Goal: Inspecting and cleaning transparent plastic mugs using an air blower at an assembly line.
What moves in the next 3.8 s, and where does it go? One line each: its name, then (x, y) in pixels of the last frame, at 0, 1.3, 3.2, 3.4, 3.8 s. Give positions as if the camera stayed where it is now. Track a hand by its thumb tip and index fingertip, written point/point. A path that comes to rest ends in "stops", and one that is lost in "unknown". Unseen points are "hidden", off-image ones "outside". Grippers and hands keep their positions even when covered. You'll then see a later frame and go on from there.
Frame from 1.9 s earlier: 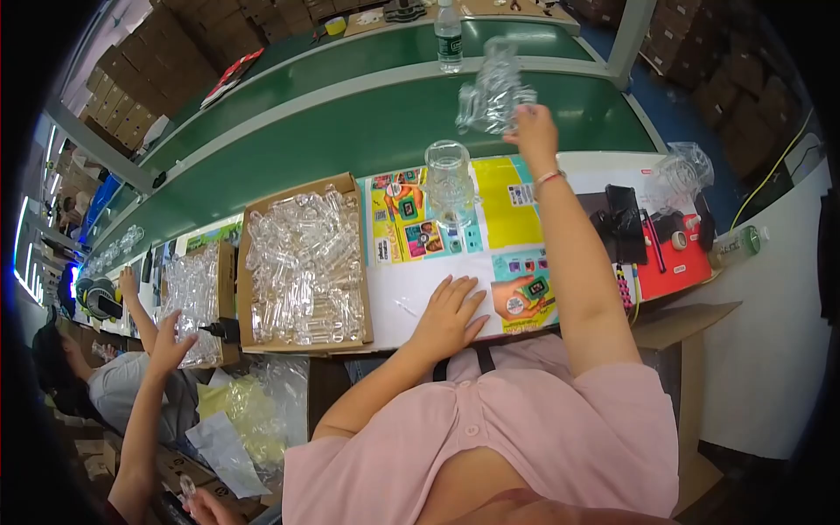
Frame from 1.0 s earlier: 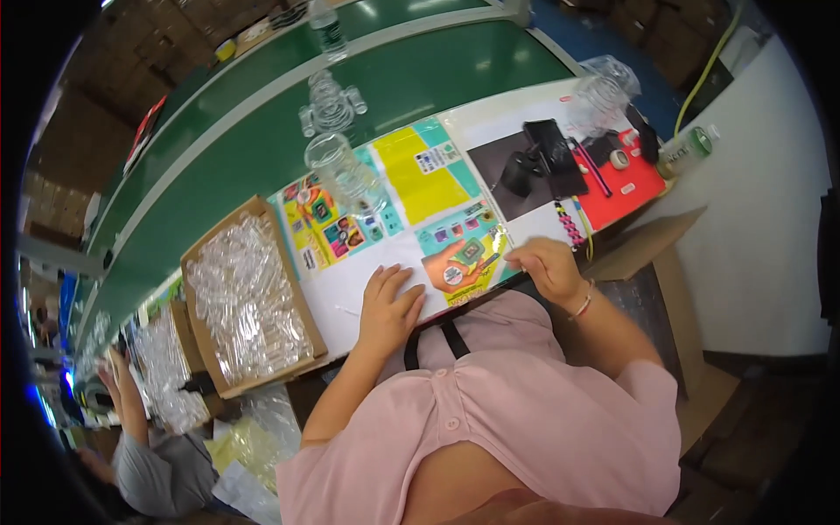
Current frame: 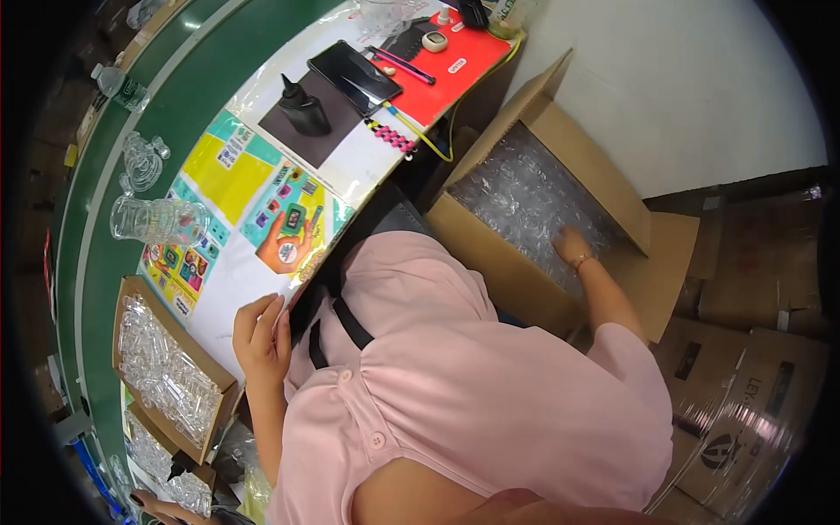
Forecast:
clear mug (base of nested stack): hidden (587, 221) (430, 256) (395, 189) (97, 201)
left hand: (278, 314)/(277, 299) (368, 288)/(368, 268) (331, 374)/(310, 294) (315, 345)/(263, 286) (276, 288)/(223, 261)
right hand: (554, 237)/(562, 230) (596, 239)/(605, 231) (620, 175)/(587, 132) (662, 81)/(566, 12) unknown

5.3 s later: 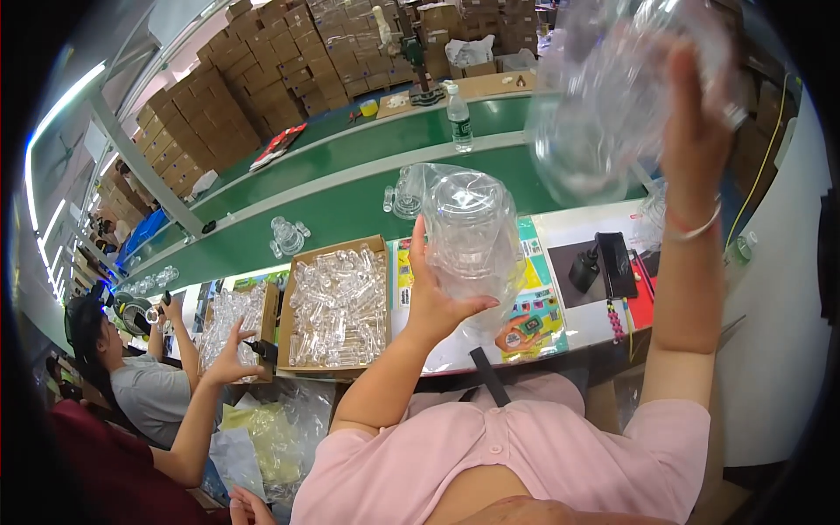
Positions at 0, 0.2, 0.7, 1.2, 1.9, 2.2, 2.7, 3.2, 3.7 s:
clear mug (base of nested stack): (470, 249) (476, 254) (472, 249) (467, 259) (454, 257) (454, 265) (458, 261) (466, 255) (463, 243)
clear mug: (637, 85) (590, 224) (550, 284) (559, 284) (551, 286) (553, 311) (550, 305) (546, 259) (546, 259)
clear plastic bag: (610, 112) (574, 225) (550, 282) (593, 222) (593, 338) (584, 341) (579, 336) hidden hidden
clear plastic bag: (462, 210) (469, 212) (460, 212) (444, 220) (421, 233) (409, 234) (415, 232) (459, 236) (467, 219)
left hand: (498, 307)/(420, 220) (484, 313)/(399, 204) (499, 280)/(442, 191) (487, 278)/(453, 218) (479, 290)/(435, 224) (466, 283)/(441, 222) (472, 296)/(422, 214) (495, 297)/(461, 234) (495, 294)/(440, 211)
right hand: (678, 50)/(689, 10) (585, 223)/(607, 172) (572, 274)/(561, 249) (658, 184)/(631, 166) (542, 306)/(559, 261) (541, 335)/(558, 288) (541, 321)/(558, 274) (552, 252)/(571, 210) (509, 216)/(513, 201)

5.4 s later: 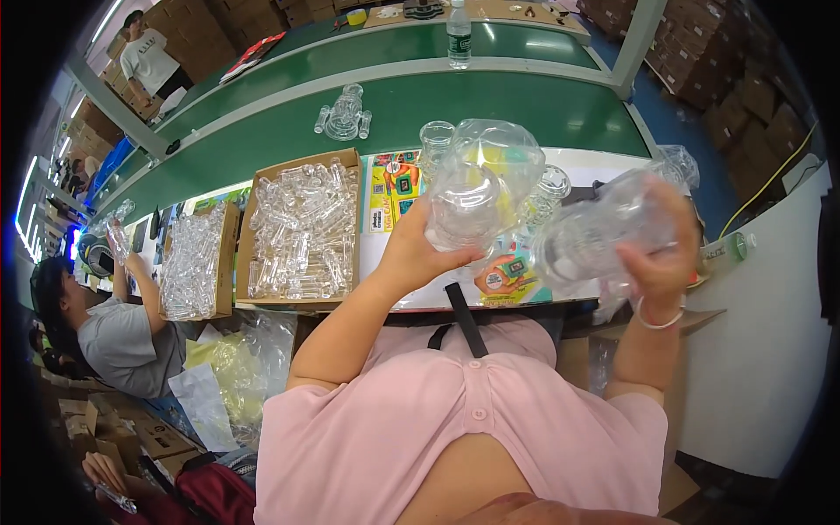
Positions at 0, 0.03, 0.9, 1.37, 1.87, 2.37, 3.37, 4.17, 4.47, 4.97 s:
clear mug (base of nested stack): (469, 207) (470, 208) (467, 203) (442, 208) (433, 209) (454, 220) stops
clear mug: (606, 239) (592, 240) (568, 246) (573, 241) (573, 247) (573, 247) (571, 259) (570, 283) (569, 259) (570, 244)
clear plastic bag: (610, 230) (598, 235) (568, 260) (583, 250) (646, 256) (695, 262) (688, 316) (676, 322) (678, 317) (661, 329)
clear plastic bag: (488, 164) (490, 161) (485, 173) (437, 175) (421, 172) (422, 181) (433, 168) stops
left hand: (477, 254)/(451, 181) (477, 257)/(452, 185) (472, 239)/(472, 147) (457, 240)/(450, 155) (445, 225)/(421, 151) (458, 235)/(414, 124) (565, 278)/(573, 227) (564, 309)/(573, 255) (568, 287)/(570, 232) (560, 271)/(573, 227)
right hand: (623, 236)/(664, 174) (606, 246)/(640, 186) (566, 263)/(593, 216) (601, 236)/(602, 227) unknown

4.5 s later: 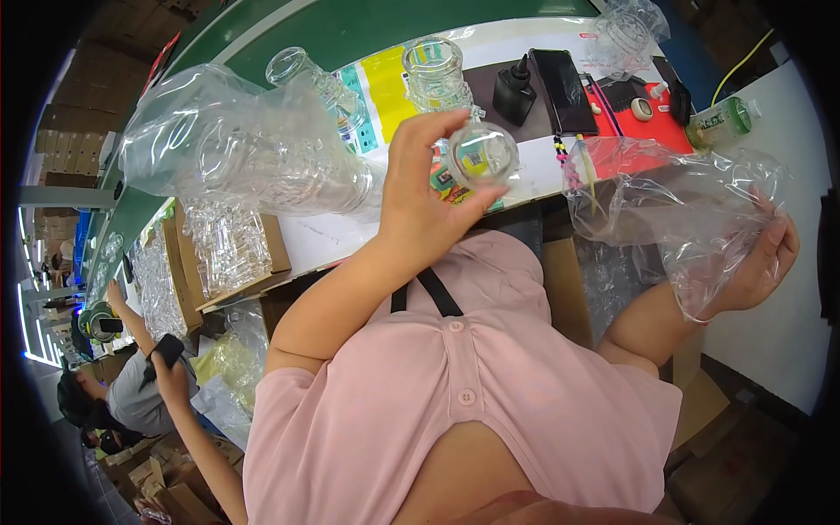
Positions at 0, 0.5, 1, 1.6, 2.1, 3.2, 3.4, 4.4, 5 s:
clear mug (base of nested stack): (282, 168) (282, 168) (282, 168) (282, 168) (282, 168) (373, 199) (345, 212) (253, 156) (276, 137)
clear mug: (480, 156) (478, 135) stops
clear mug: hidden hidden hidden hidden hidden (322, 220) (316, 228) (345, 112) (354, 112)
clear plastic bag: (676, 210) (651, 233) (642, 237) (454, 289) (386, 279) (307, 304) (300, 314) hidden (336, 203)
clear plastic bag: (210, 134) (210, 134) (210, 134) (179, 110) (184, 229) (303, 242) (287, 254) (286, 250) (281, 228)
clear plastic bag: hidden hidden hidden hidden hidden hidden hidden (252, 142) (271, 122)
left hand: (497, 193)/(465, 119) (481, 174)/(472, 110) (292, 157)/(133, 137) (132, 119)/(129, 97) (194, 205)/(186, 202) (345, 112)/(336, 67) (293, 211)/(267, 159) (294, 185)/(254, 155) (289, 135)/(236, 111)
right hand: (779, 224)/(776, 209) (758, 208)/(747, 218) (743, 215)/(756, 232) (459, 213)/(431, 203) (389, 192)/(378, 158) (310, 272)/(264, 181) (303, 297)/(249, 208) (328, 116)/(341, 66) (335, 117)/(330, 66)

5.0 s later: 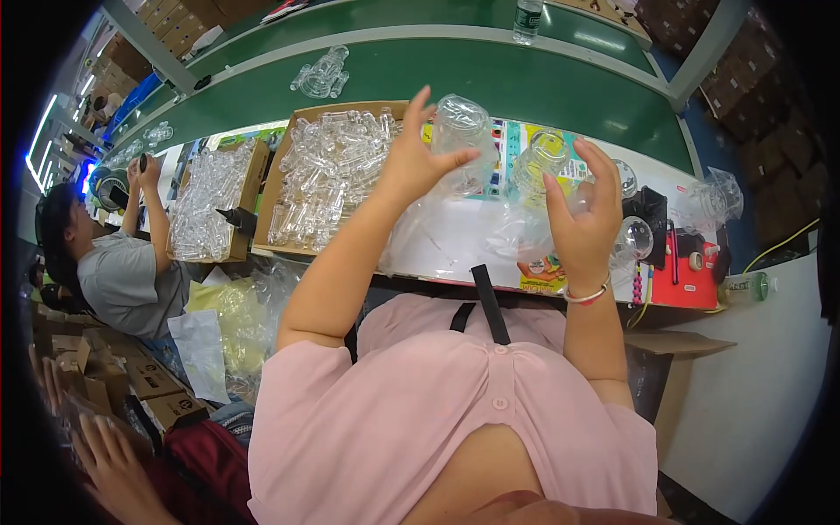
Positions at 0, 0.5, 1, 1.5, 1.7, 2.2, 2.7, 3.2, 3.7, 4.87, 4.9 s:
clear plastic bag: (522, 239) (523, 258) (480, 258) (203, 295) (278, 305) (306, 296) hidden hidden hidden hidden hidden
clear plastic bag: (462, 131) (412, 72) (438, 299) (203, 294) (278, 305) (306, 296) hidden hidden hidden hidden hidden
black glue bottle: (637, 211) (637, 211) (637, 211) (637, 211) (637, 211) (637, 211) (637, 211) (637, 211) (637, 211) (660, 224) (666, 228)
left hand: (474, 154)/(432, 98) (303, 33)/(310, 33) (484, 349)/(519, 304) (224, 304)/(212, 306) (289, 312)/(278, 309) (331, 312)/(328, 306) (325, 303)/(318, 292) (320, 259)/(318, 250) (315, 177)/(325, 158) (346, 195)/(343, 180) (352, 201)/(349, 185)
right hand: (556, 178)/(583, 145) (563, 227)/(576, 199) (479, 373)/(467, 344) (497, 315)/(488, 289) (504, 309)/(496, 287) (479, 287)/(470, 276) (465, 284)/(457, 273) (504, 295)/(498, 286) (648, 300)/(653, 290) (638, 229)/(649, 224) (648, 231)/(660, 226)

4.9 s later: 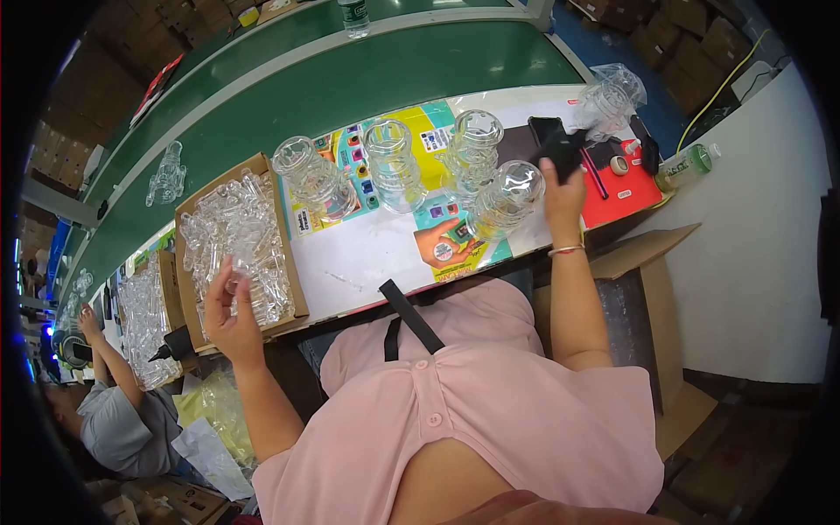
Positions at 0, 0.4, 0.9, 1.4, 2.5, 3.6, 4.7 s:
small clear tube: (239, 262) (365, 268) (397, 284) (392, 292) (387, 291) (383, 332) (394, 306)
black glue bottle: (560, 154) (578, 230) (569, 180) (488, 272) (484, 300) (441, 398) (619, 157)
left hand: (242, 284)/(231, 271) (344, 296)/(330, 267) (386, 316)/(360, 286) (389, 328)/(359, 302) (387, 329)/(356, 310) (385, 346)/(356, 304) (384, 316)/(359, 281)
right hand: (547, 164)/(559, 151) (556, 273)/(567, 203) (622, 208)/(585, 156) (510, 287)/(489, 223) (490, 332)/(489, 247) (475, 446)/(489, 388) (630, 181)/(619, 156)

